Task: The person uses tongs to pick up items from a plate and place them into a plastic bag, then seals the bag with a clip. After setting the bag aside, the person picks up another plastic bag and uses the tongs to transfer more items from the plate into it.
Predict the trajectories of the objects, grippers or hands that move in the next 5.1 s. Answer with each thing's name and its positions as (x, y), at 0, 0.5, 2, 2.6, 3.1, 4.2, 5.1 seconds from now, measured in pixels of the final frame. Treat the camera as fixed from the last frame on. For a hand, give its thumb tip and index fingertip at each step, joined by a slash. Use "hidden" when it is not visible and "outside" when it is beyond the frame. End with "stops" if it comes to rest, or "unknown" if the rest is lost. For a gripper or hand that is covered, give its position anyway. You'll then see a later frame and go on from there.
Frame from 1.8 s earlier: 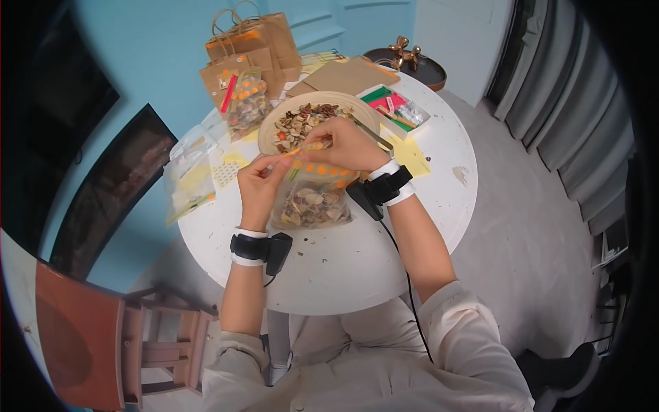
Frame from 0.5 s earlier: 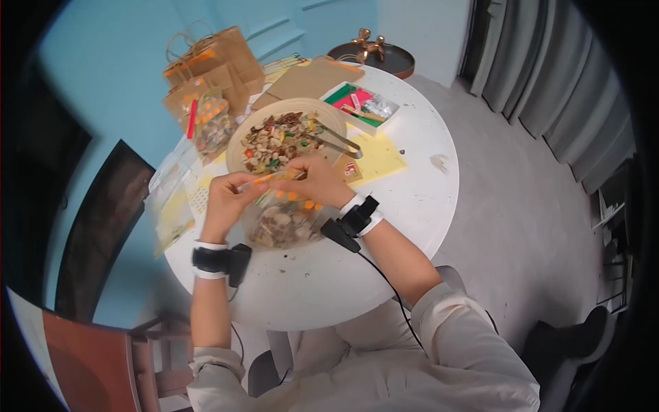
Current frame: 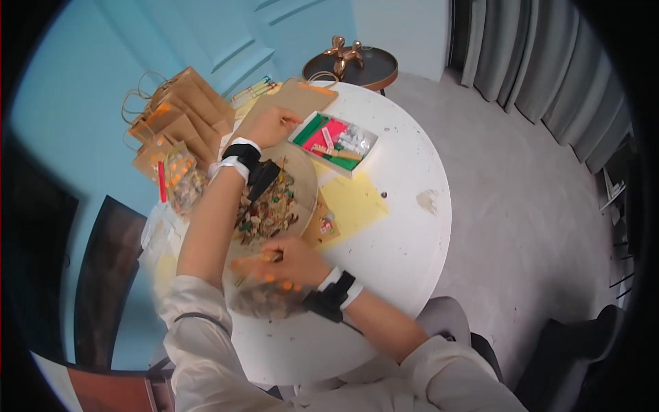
filled zip bag with orange dots: (266, 290) (280, 290) (248, 304) (246, 322) (248, 325) (252, 319) (249, 317)
green sealing clip: (308, 129) (312, 130) (192, 266) (218, 304) (224, 305) (215, 316) (213, 295)
left hand: (293, 125)/(299, 122) (306, 127)/(302, 124) (194, 285)/(192, 272) (218, 311)/(221, 305) (215, 310)/(224, 310) (202, 322)/(210, 322) (220, 311)/(210, 305)
right hand: (253, 269)/(267, 267) (257, 266)/(264, 268) (229, 279)/(228, 265) (231, 305)/(220, 284) (234, 308)/(225, 290) (245, 300)/(231, 292) (243, 296)/(238, 279)

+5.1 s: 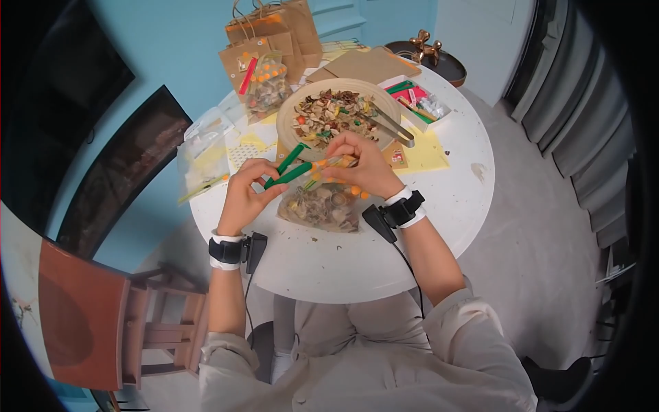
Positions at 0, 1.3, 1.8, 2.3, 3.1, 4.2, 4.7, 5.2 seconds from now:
filled zip bag with orange dots: (321, 199) (326, 203) (324, 201) (325, 205) (328, 205) (330, 207) stops
green sealing clip: (286, 170) (310, 172) (306, 168) (318, 172) (314, 165) (315, 167) (312, 165) (313, 171)
left hand: (284, 190)/(278, 180) (304, 194)/(306, 168) (295, 185)/(290, 169) (301, 191)/(306, 165) (307, 181)/(301, 168) (306, 184)/(303, 171) (305, 182)/(303, 172) (307, 187)/(302, 176)
right hand: (326, 174)/(329, 156) (326, 178)/(321, 143) (325, 182)/(320, 163) (322, 185)/(318, 168) (324, 172)/(319, 142) (332, 165)/(332, 150) (327, 169)/(325, 160) (321, 169)/(316, 158)

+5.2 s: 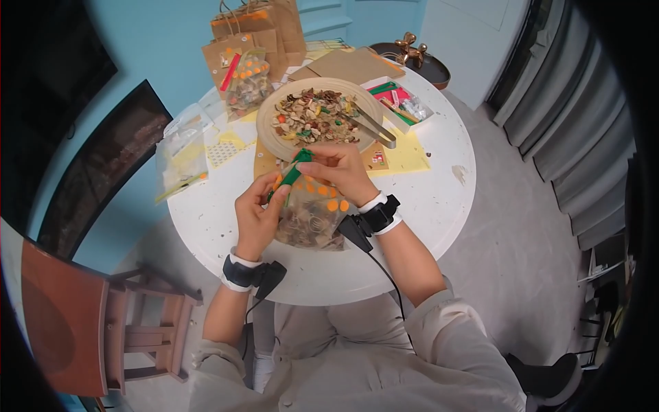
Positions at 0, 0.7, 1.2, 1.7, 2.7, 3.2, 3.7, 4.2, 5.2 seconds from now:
filled zip bag with orange dots: (310, 211) (309, 214) (311, 215) (309, 214) (294, 187) (300, 179) (228, 135) (224, 96) (235, 85)
green sealing clip: (292, 171) (293, 169) (293, 174) (289, 171) (270, 148) (273, 151) (204, 98) (198, 74) (220, 81)
left hand: (286, 188)/(281, 176) (298, 177)/(298, 165) (301, 177)/(299, 167) (297, 173)/(295, 163) (281, 157)/(273, 136) (266, 184)/(264, 170) (202, 130)/(203, 136) (195, 93)/(195, 97) (246, 123)/(251, 110)
right hand: (301, 169)/(296, 158) (303, 165)/(296, 150) (304, 168)/(299, 153) (301, 164)/(295, 145) (307, 181)/(302, 155) (316, 151)/(319, 130) (311, 147)/(314, 130) (298, 169)/(295, 166) (297, 174)/(296, 171)

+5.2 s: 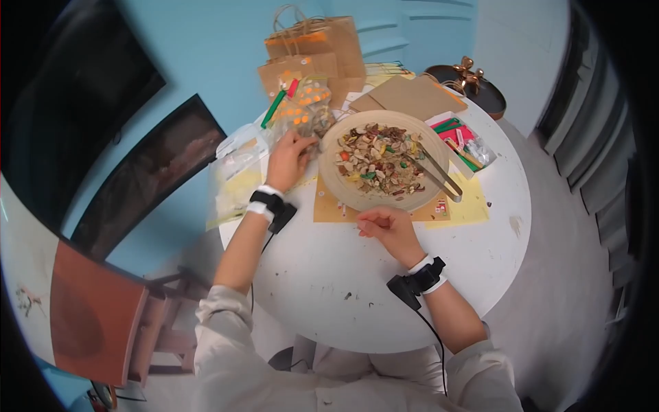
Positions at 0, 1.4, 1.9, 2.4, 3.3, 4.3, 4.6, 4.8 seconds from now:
filled zip bag with orange dots: (297, 118) (289, 133) stops
clear zip bag with green strip: (239, 187) (238, 187) (228, 194) (327, 214) (309, 204) (281, 200) stops
metal tongs: (437, 173) (437, 173) (437, 173) (437, 173) (437, 173) (424, 164) (393, 183) (397, 184)
left hand: (307, 159)/(313, 146) (226, 214)/(229, 207) (230, 202)/(230, 199) (322, 224)/(322, 217) (307, 185)/(308, 173) (312, 184)/(302, 159) (315, 186)/(306, 161) (318, 186)/(311, 162)
right hand: (361, 225)/(360, 220) (358, 229)/(355, 226) (353, 231)/(349, 223) (353, 234)/(352, 222) (342, 239)/(341, 223) (429, 181)/(437, 168) (410, 199)/(412, 181) (413, 198)/(414, 183)

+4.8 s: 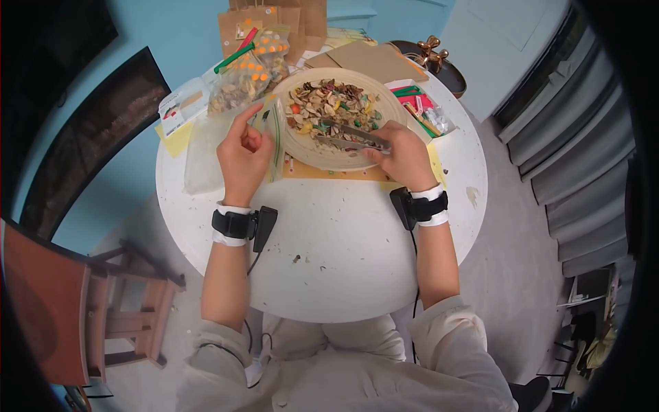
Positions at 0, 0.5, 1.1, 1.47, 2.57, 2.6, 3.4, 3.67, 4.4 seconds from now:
metal tongs: (353, 139) (350, 132) (277, 139) (352, 126) (316, 123) (307, 126) (333, 131) (345, 128) (311, 142)
left hand: (267, 134)/(261, 106) (265, 137)/(259, 109) (243, 133)/(224, 102) (262, 134)/(249, 101) (260, 134)/(250, 106) (260, 134)/(250, 106) (259, 139)/(252, 107) (258, 138)/(252, 109) (244, 134)/(232, 104)
right hand: (370, 154)/(372, 139) (366, 149)/(370, 135) (295, 153)/(301, 134) (365, 141)/(376, 125) (335, 135)/(342, 121) (326, 137)/(332, 122) (351, 141)/(353, 128) (356, 139)/(356, 125) (328, 159)/(333, 141)

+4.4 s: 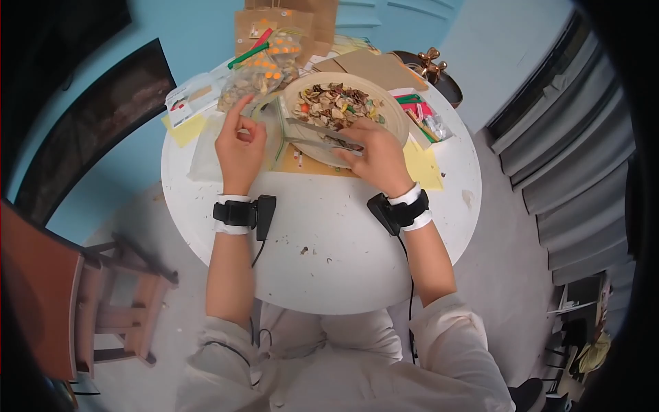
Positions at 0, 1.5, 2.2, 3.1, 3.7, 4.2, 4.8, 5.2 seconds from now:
metal tongs: (324, 138) (360, 101) (387, 110) (389, 118) (360, 116) (282, 138) (382, 124) (367, 134)
right hand: (340, 154)/(345, 138) (371, 106)/(377, 108) (400, 119)/(405, 121) (396, 139)/(404, 123) (381, 132)/(382, 115) (293, 145)/(297, 134) (389, 135)/(395, 125) (374, 144)/(381, 139)

